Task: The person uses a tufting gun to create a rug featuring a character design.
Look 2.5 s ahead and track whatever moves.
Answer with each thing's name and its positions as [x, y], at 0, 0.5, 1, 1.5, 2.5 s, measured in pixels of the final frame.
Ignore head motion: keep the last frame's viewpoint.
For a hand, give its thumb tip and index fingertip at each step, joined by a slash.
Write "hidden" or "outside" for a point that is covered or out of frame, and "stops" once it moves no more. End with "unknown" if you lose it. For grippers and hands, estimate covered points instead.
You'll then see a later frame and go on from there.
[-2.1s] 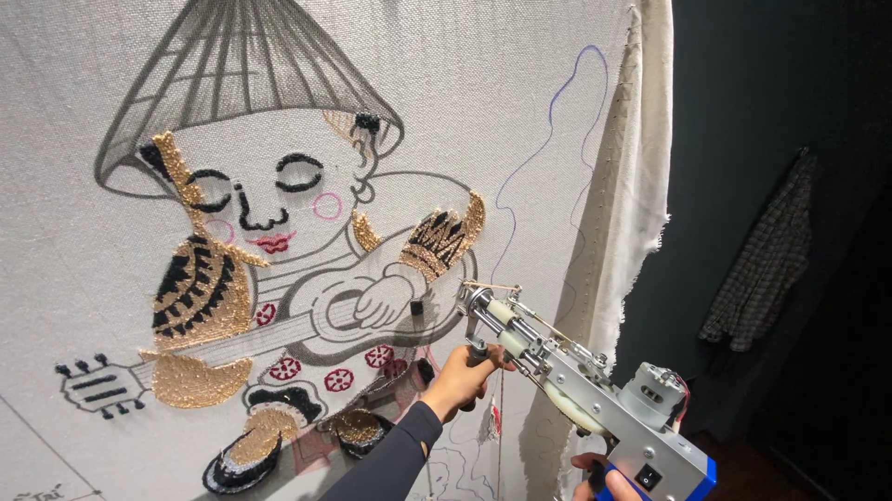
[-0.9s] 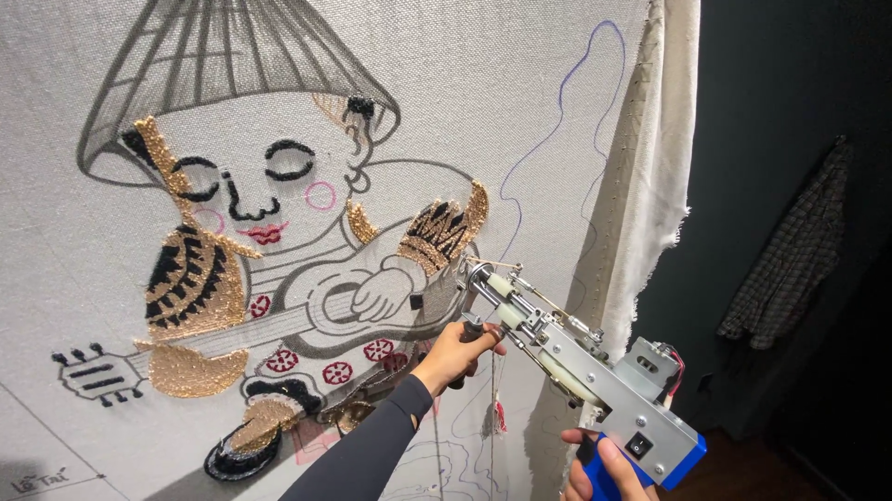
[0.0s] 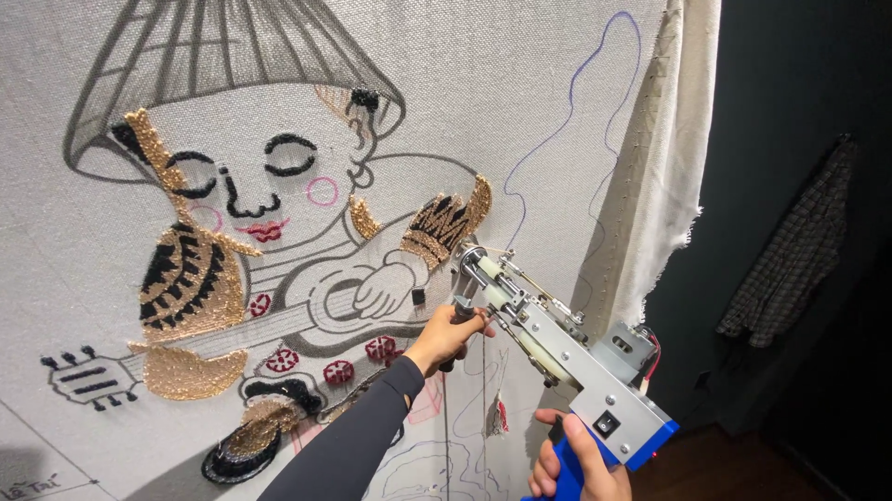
silver and blue tufting gun: [580, 365] [568, 351] [575, 335] [628, 358] [662, 384]
left hand: [484, 318]/[487, 323] [475, 304]/[481, 311] [482, 288]/[491, 298] [523, 319]/[534, 317] [476, 263]/[501, 270]
right hand: [572, 415]/[543, 416] [560, 389]/[537, 409] [568, 379]/[544, 393] [646, 427]/[598, 416] [689, 459]/[638, 439]

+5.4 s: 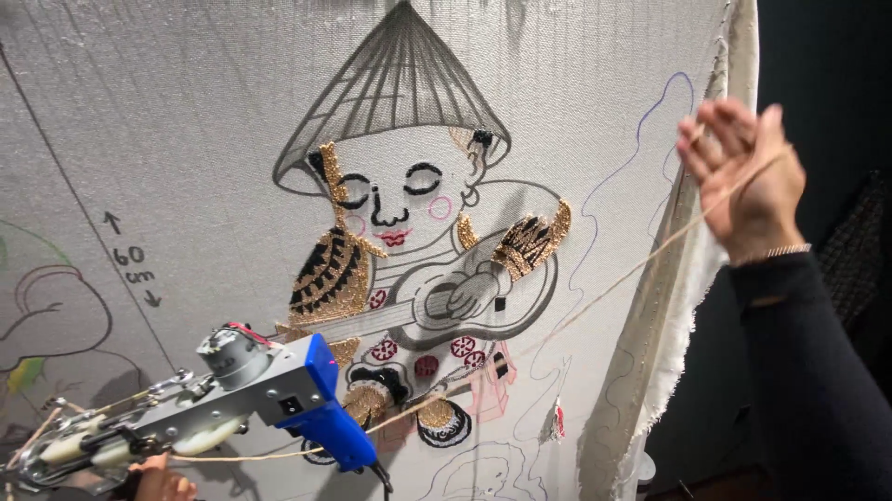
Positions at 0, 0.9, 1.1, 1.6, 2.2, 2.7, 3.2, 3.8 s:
silver and blue tufting gun: [209, 406] [350, 388] [394, 387] [530, 396] [631, 385] [663, 354] [676, 336] [664, 325]
tan yarn strand: [585, 309] hidden hidden hidden hidden [537, 313] stops
left hand: [149, 461]/[181, 467] [282, 411]/[285, 415] [324, 405]/[328, 411] [447, 371]/[450, 376] [527, 333]/[531, 338] [563, 309]/[564, 314] [572, 298]/[578, 301] [561, 294]/[564, 283]
right hand: [779, 120]/[715, 121] [574, 378]/[569, 351] [538, 446]/[528, 409] [553, 453]/[539, 447] [657, 445]/[628, 440] [678, 409]/[651, 414] [686, 386]/[656, 394] [680, 382]/[653, 386]

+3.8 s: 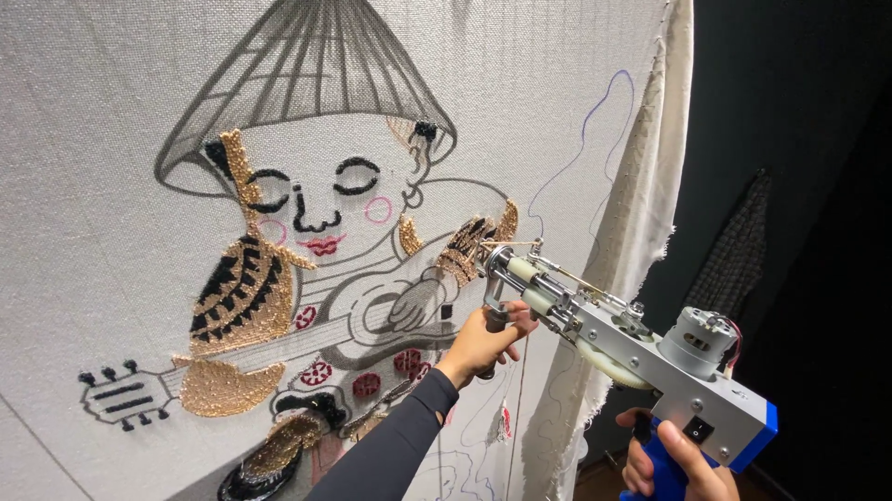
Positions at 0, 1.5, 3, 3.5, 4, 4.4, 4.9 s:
silver and blue tufting gun: [638, 356] [588, 333] [552, 321] [510, 322] [522, 319] [527, 313] [533, 308]
left hand: [527, 327]/[525, 309] [466, 311]/[474, 299] [462, 299]/[461, 301] [445, 290]/[445, 289] [446, 290]/[444, 284] [448, 278]/[447, 287] [452, 277]/[452, 271]
right hand: [665, 424]/[629, 421] [610, 402]/[577, 405] [555, 383]/[538, 391] [497, 381]/[504, 391] [502, 374]/[499, 390] [508, 362]/[504, 384] [516, 360]/[505, 377]

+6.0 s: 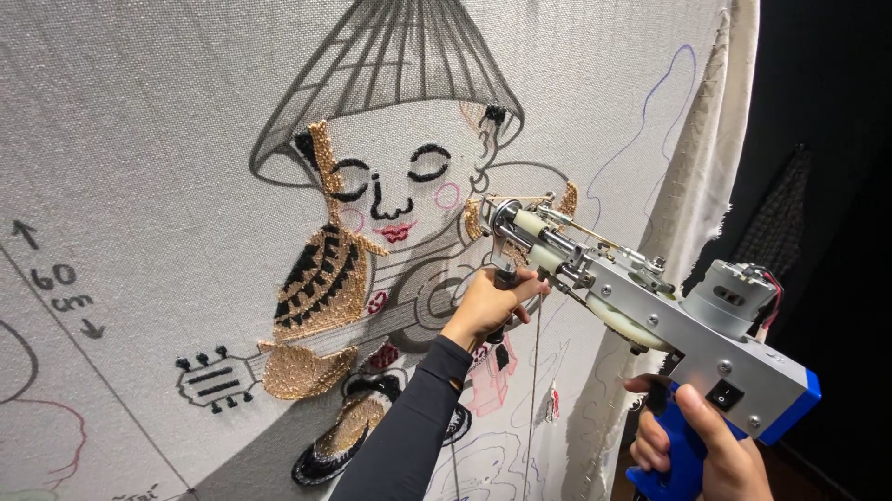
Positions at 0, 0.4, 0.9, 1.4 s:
left hand: [542, 283]/[541, 284] [547, 284]/[547, 286] [468, 223]/[454, 213] [463, 238]/[459, 240]
right hand: [683, 389]/[636, 386] [701, 390]/[644, 391] [692, 402]/[644, 400] [680, 396]/[638, 398]

